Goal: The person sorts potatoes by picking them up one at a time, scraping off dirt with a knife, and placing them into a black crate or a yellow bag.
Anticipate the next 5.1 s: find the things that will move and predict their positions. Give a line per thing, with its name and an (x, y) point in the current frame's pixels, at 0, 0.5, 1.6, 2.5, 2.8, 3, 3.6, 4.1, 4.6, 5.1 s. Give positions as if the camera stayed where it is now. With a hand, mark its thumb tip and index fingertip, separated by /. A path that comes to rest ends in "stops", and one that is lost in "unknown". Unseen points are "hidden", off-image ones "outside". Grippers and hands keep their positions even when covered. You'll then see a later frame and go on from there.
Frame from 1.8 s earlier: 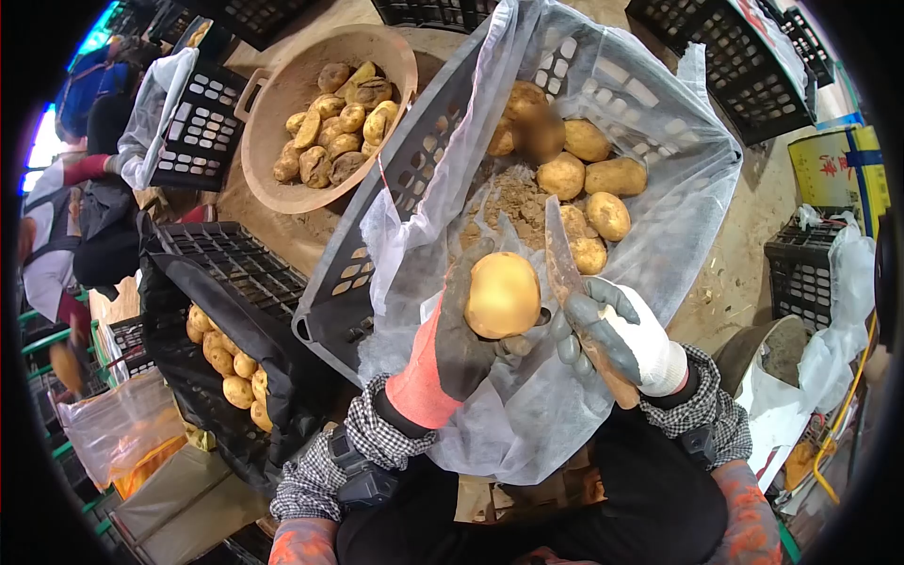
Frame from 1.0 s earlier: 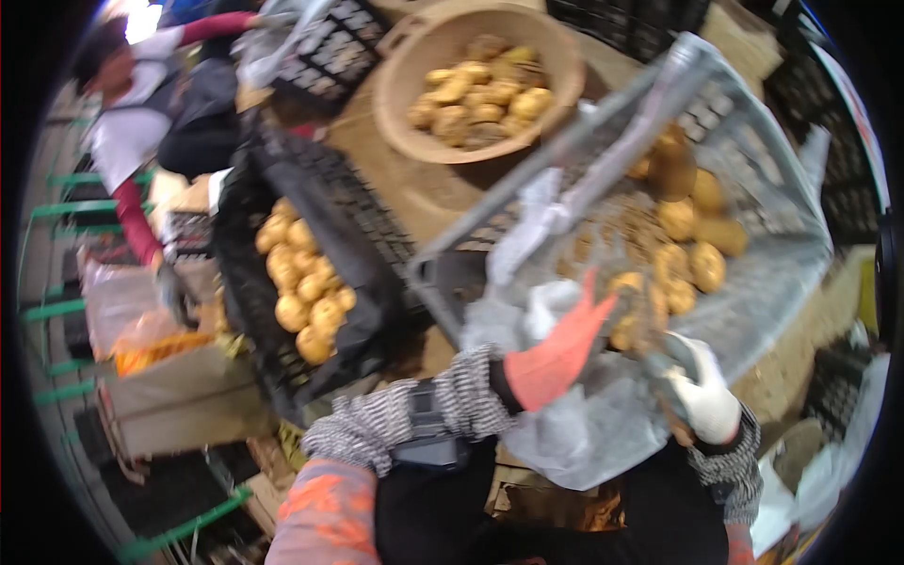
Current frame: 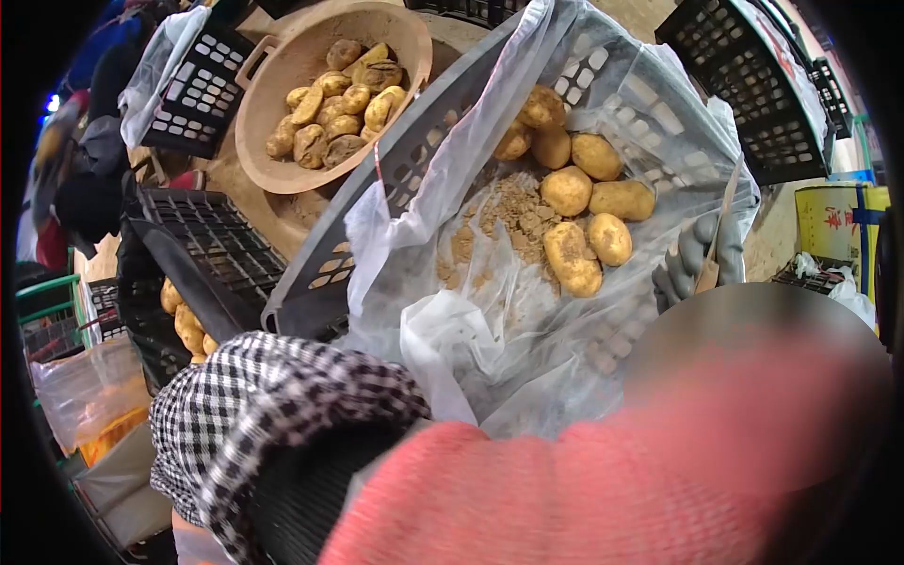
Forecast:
knife with wooden handle: (716, 247) (751, 274) (732, 244) (688, 186) (699, 174) (702, 200) (696, 239) (698, 228) (687, 223) (691, 215)
long speckled potato: (572, 258) hidden (556, 204) (215, 502) (143, 445) (133, 382) hidden hidden hidden hidden
round speckled potato: (609, 239) (609, 239) (609, 239) (609, 239) (609, 239) (609, 239) (609, 239) (550, 283) (468, 340) (203, 474)
left hand: (743, 511)/(791, 434) (696, 275)/(709, 261) (543, 179)/(567, 167) (203, 514)/(205, 489) (132, 454)/(130, 438) (117, 389)/(120, 386) (127, 405)/(116, 375) (560, 311)/(586, 283) (398, 349)/(470, 232) (166, 476)/(193, 424)
right hand: (731, 242)/(696, 248) (784, 236)/(762, 227) (753, 224)/(718, 226) (701, 169)/(694, 156) (706, 174)/(702, 160) (713, 188)/(708, 173) (713, 222)/(702, 202) (707, 219)/(688, 204) (702, 222)/(699, 195) (708, 192)/(702, 176)

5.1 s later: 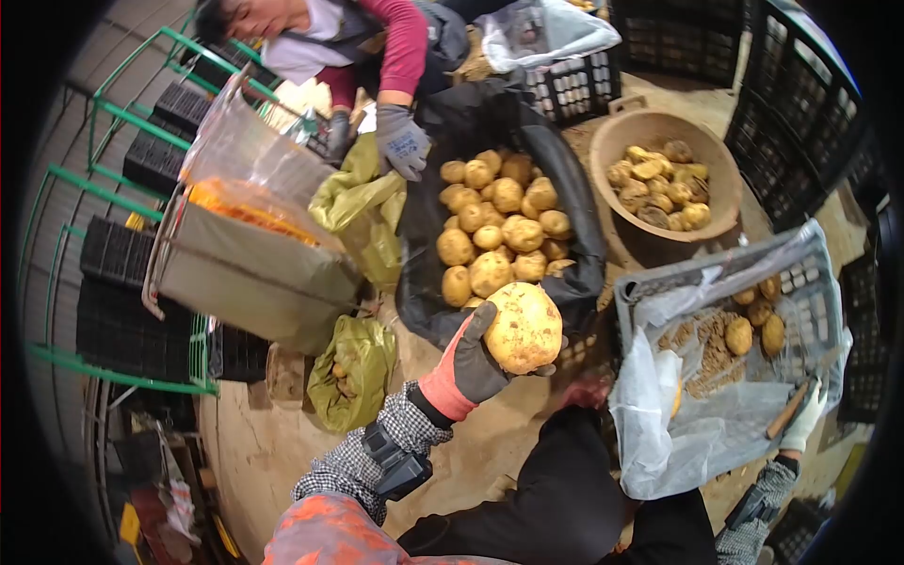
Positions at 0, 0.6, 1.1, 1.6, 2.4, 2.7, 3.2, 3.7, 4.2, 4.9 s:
knife with wooden handle: (802, 391) (806, 393) (806, 394) (803, 382) (814, 381) (810, 384) (801, 393) (801, 385) (795, 403) (820, 379)
round speckled potato: (521, 328) (290, 190) hidden hidden hidden hidden hidden hidden hidden hidden
long oval potato: (684, 388) (684, 388) (684, 388) (684, 388) (704, 379) (750, 345) (532, 317) (324, 223) hidden hidden
left hand: (484, 299)/(535, 291) (268, 181)/(276, 174) (348, 220)/(331, 214) (676, 306)/(694, 267) (707, 386)/(710, 363) (758, 332)/(754, 307) (493, 279)/(568, 284) (329, 228)/(326, 218) (703, 307)/(706, 281) (762, 348)/(778, 334)

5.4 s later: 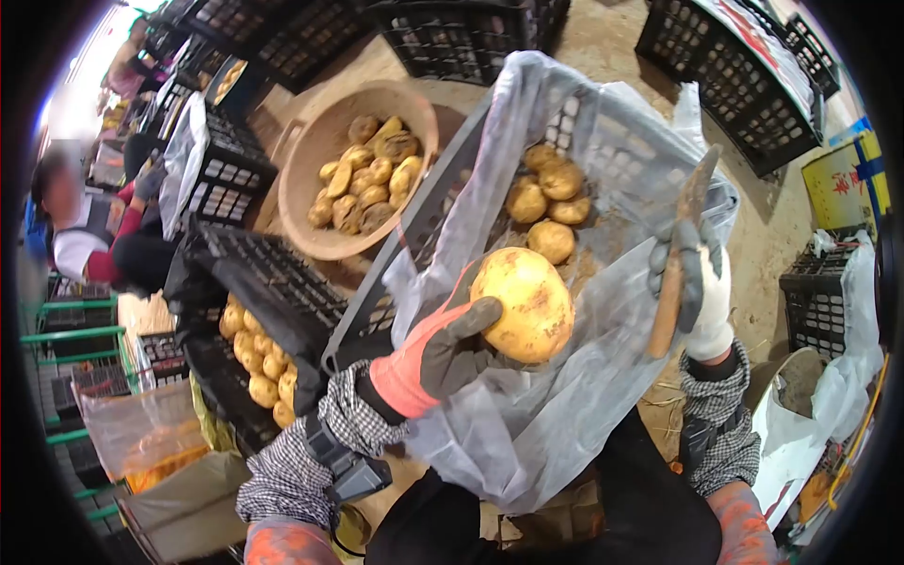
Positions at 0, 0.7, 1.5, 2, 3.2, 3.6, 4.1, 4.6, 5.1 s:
knife with wooden handle: (679, 251) (537, 370) (554, 368) (558, 357) (625, 347) (614, 355) (624, 311) (618, 314) (609, 346)
large yellow potato: (521, 304) (488, 361) (507, 376) (502, 364) (467, 398) (393, 434) (327, 525) hidden hidden
left hand: (496, 305)/(518, 271) (496, 397)/(481, 331) (511, 415)/(499, 357) (522, 415)/(475, 323) (484, 416)/(454, 361) (426, 452)/(369, 404) (304, 521)/(305, 496) (92, 487)/(88, 467) (419, 367)/(418, 315)
right hand: (687, 230)/(666, 234) (534, 381)/(524, 382) (533, 378)/(533, 342) (526, 401)/(538, 332) (617, 340)/(604, 334) (620, 329)/(612, 308) (617, 283)/(614, 287) (609, 278)/(608, 283) (604, 342)/(592, 339)

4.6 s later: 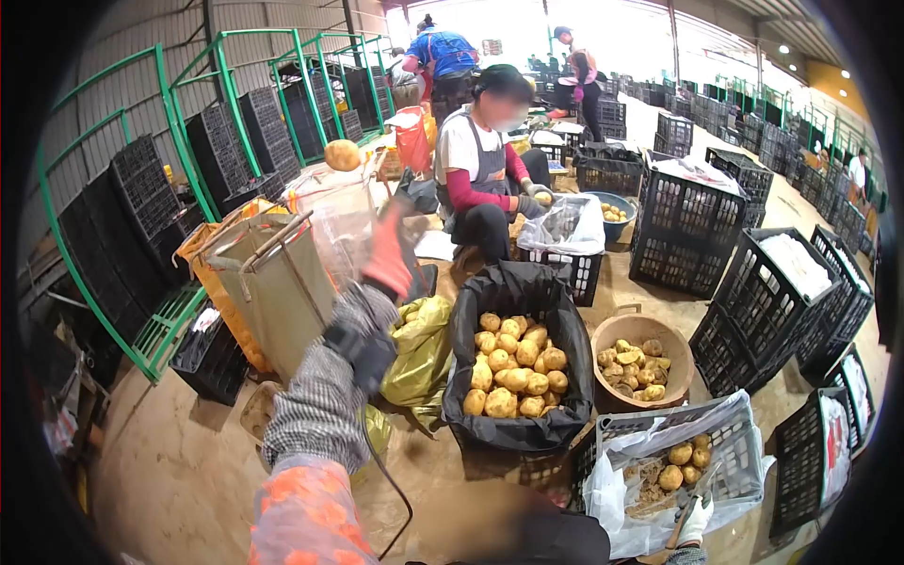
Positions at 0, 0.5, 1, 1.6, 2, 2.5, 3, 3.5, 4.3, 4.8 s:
knife with wooden handle: (688, 511) (698, 500) (737, 484) (709, 492) (675, 493) (681, 493) (674, 497) (669, 501) (668, 499) (690, 492)
large muddy potato: (702, 454) (702, 454) (701, 459) (686, 469) (666, 479) (666, 484) (660, 486) (664, 483) stops
left hand: (403, 212)/(409, 206) (652, 452)/(663, 438) (697, 469)/(711, 449) (691, 466)/(689, 456) (666, 489)/(670, 465) (664, 494)/(672, 472) (659, 497)/(666, 477) (664, 487)/(668, 473) (668, 491)/(670, 471) (672, 488)/(672, 473)
right hand: (699, 492)/(697, 495) (701, 495)/(692, 497) (739, 481)/(728, 482) (716, 486)/(703, 489) (677, 496)/(666, 503) (686, 489)/(672, 500) (678, 497)/(663, 498) (676, 501)/(664, 497) (674, 499)/(662, 504) (692, 488)/(681, 497)

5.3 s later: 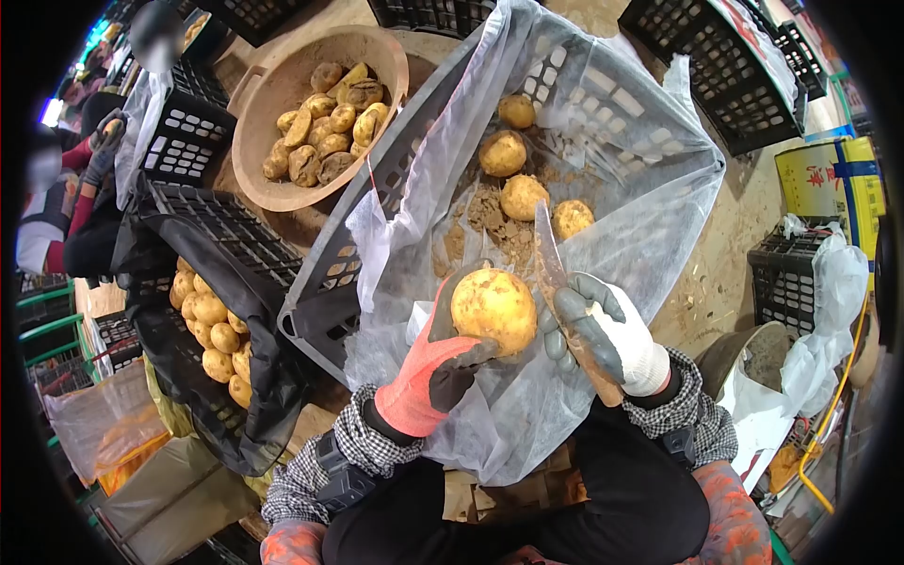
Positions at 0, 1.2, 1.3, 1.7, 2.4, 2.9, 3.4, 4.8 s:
knife with wooden handle: (564, 308) (580, 302) (578, 282) (572, 329) (619, 253) (599, 277) (510, 344) (531, 328)
large muddy potato: (493, 312) (175, 468) (86, 481) hidden hidden hidden hidden hidden
round mud-caked potato: (503, 153) (503, 153) (503, 153) (503, 153) (506, 155) (503, 261) (483, 317) (486, 312)
left hand: (486, 339)/(481, 277) (169, 478)/(162, 449) (93, 492)/(82, 473) (132, 392)/(121, 352) (529, 175)/(501, 129) (495, 290)/(490, 204) (498, 361)/(483, 272) (501, 359)/(484, 264)
right hand: (564, 300)/(556, 324) (569, 254)/(564, 270) (571, 243)/(568, 258) (554, 293)/(554, 305) (621, 228)/(601, 213) (605, 266)/(577, 276) (530, 340)/(510, 334) (538, 339)/(515, 339)

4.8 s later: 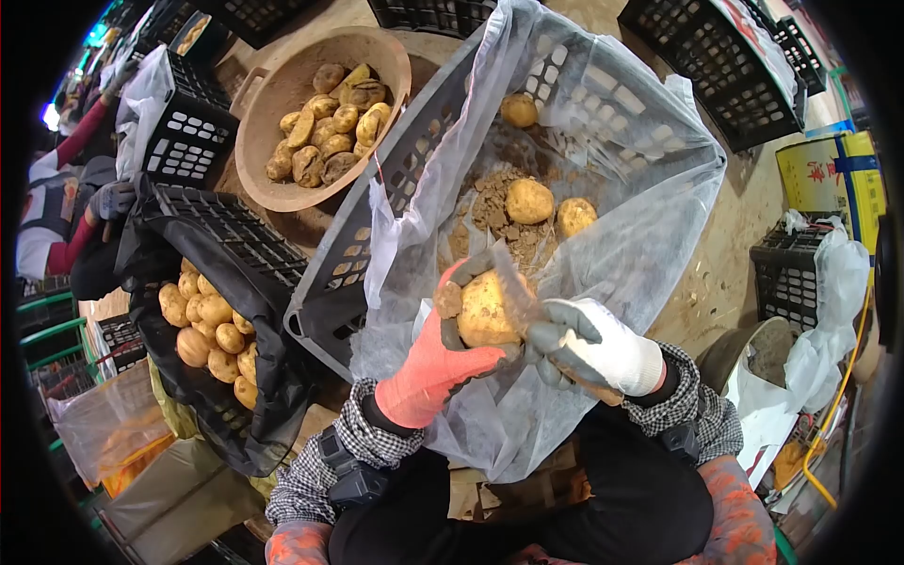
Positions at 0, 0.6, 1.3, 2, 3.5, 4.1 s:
knife with wooden handle: (537, 325) (549, 316) (584, 292) (573, 296) (582, 288) (563, 297)
round mud-caked potato: (493, 309) (496, 304) (515, 291) (495, 285) (490, 297) (506, 313)
left hand: (508, 355)/(489, 261) (510, 353)/(489, 258) (485, 316)/(495, 274) (477, 309)/(467, 245) (477, 332)/(468, 253) (449, 284)/(495, 262)
right hand: (544, 335)/(522, 336) (545, 322)/(538, 343) (585, 284)/(568, 304) (577, 286)/(554, 302) (568, 281)/(554, 284) (559, 277)/(545, 277)

